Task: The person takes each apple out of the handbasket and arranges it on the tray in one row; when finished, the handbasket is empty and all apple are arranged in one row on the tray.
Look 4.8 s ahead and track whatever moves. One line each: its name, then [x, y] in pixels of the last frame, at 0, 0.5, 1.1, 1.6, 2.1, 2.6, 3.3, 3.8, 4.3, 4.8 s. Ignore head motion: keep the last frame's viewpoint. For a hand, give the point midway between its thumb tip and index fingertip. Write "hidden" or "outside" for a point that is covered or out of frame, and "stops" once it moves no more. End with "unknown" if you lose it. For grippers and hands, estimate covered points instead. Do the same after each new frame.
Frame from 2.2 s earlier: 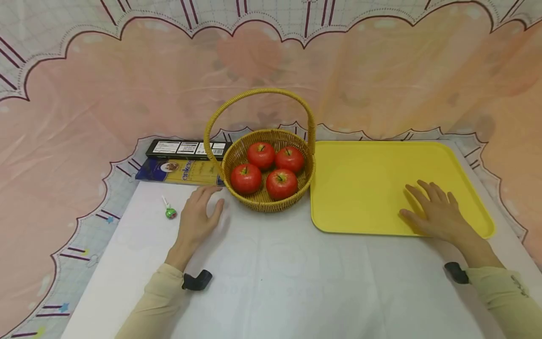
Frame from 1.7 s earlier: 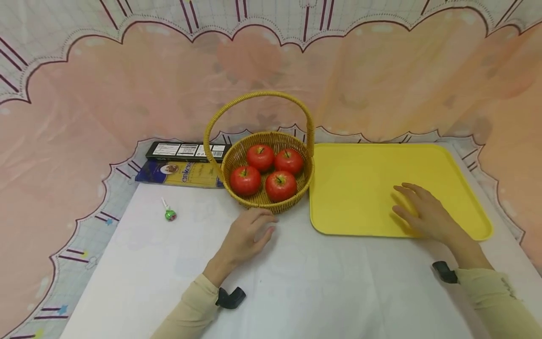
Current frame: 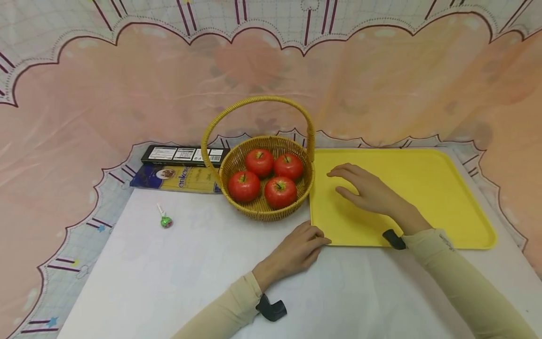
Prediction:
red apple: [289, 168] [289, 168] [289, 168] [283, 168] [284, 168] [287, 169] [288, 171] [293, 171] [301, 171] [313, 167]
right hand: [327, 184] [303, 175] [278, 171] [275, 174] [275, 174] [277, 176] [277, 176] [284, 177] [293, 174] [306, 168]

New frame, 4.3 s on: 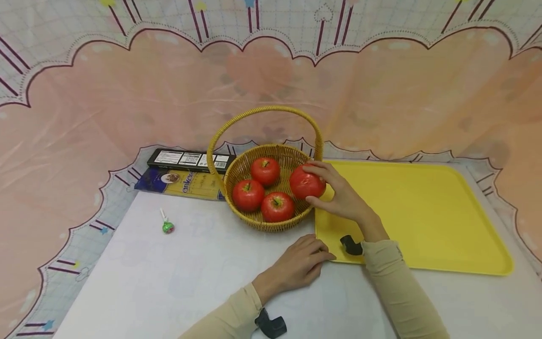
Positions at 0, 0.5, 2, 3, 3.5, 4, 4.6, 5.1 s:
red apple: [307, 183] [320, 179] [340, 175] [345, 179] stops
right hand: [299, 185] [313, 180] [328, 175] [332, 178] [332, 181] [332, 181] [333, 178] [328, 176]

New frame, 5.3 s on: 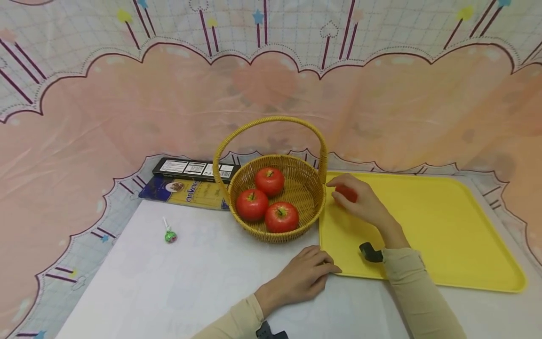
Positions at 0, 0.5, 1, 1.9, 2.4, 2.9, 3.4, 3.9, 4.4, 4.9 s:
red apple: [281, 218] [281, 218] [281, 218] [281, 218] [281, 216] [285, 211] [292, 206] [308, 201] [316, 197] [325, 194]
right hand: [325, 192] [307, 202] [288, 211] [271, 218] [269, 217] [271, 212] [280, 207] [296, 201] [302, 198] [311, 193]

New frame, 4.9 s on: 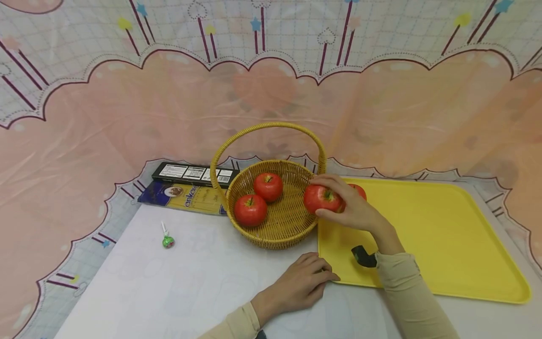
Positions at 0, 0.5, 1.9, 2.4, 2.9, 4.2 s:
red apple: [323, 200] [329, 196] [347, 189] [354, 187] [364, 185] [380, 188]
right hand: [308, 199] [315, 194] [333, 188] [341, 183] [350, 181] [369, 181]

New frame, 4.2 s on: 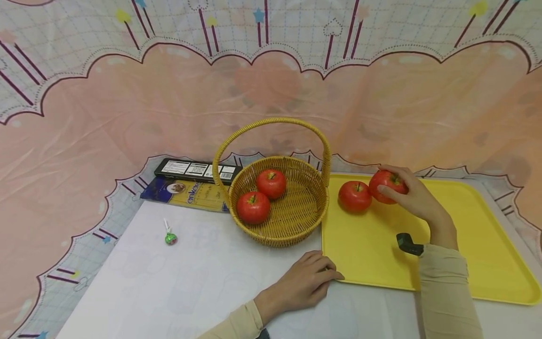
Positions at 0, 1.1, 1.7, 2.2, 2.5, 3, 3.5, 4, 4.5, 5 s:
red apple: [387, 186] [389, 198] stops
right hand: [375, 178] [378, 187] [374, 190] [373, 189] [377, 183] [368, 177] [335, 185] [312, 194] [287, 195] [268, 188]

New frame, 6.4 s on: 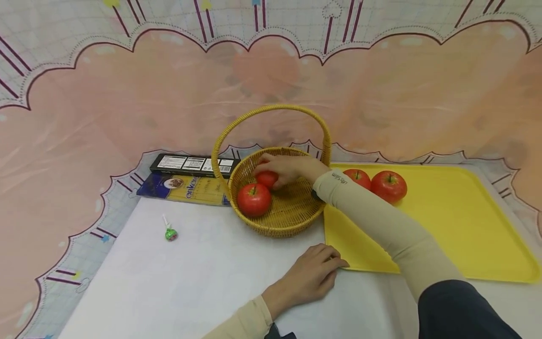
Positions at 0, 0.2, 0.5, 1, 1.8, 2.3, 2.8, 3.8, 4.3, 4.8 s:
red apple: [268, 176] [269, 177] [270, 174] [274, 174] [286, 176] [293, 179] [300, 179] [317, 181] [329, 180] [349, 180]
right hand: [258, 183] [260, 183] [260, 181] [262, 178] [272, 180] [279, 181] [284, 181] [302, 183] [316, 183] [336, 181]

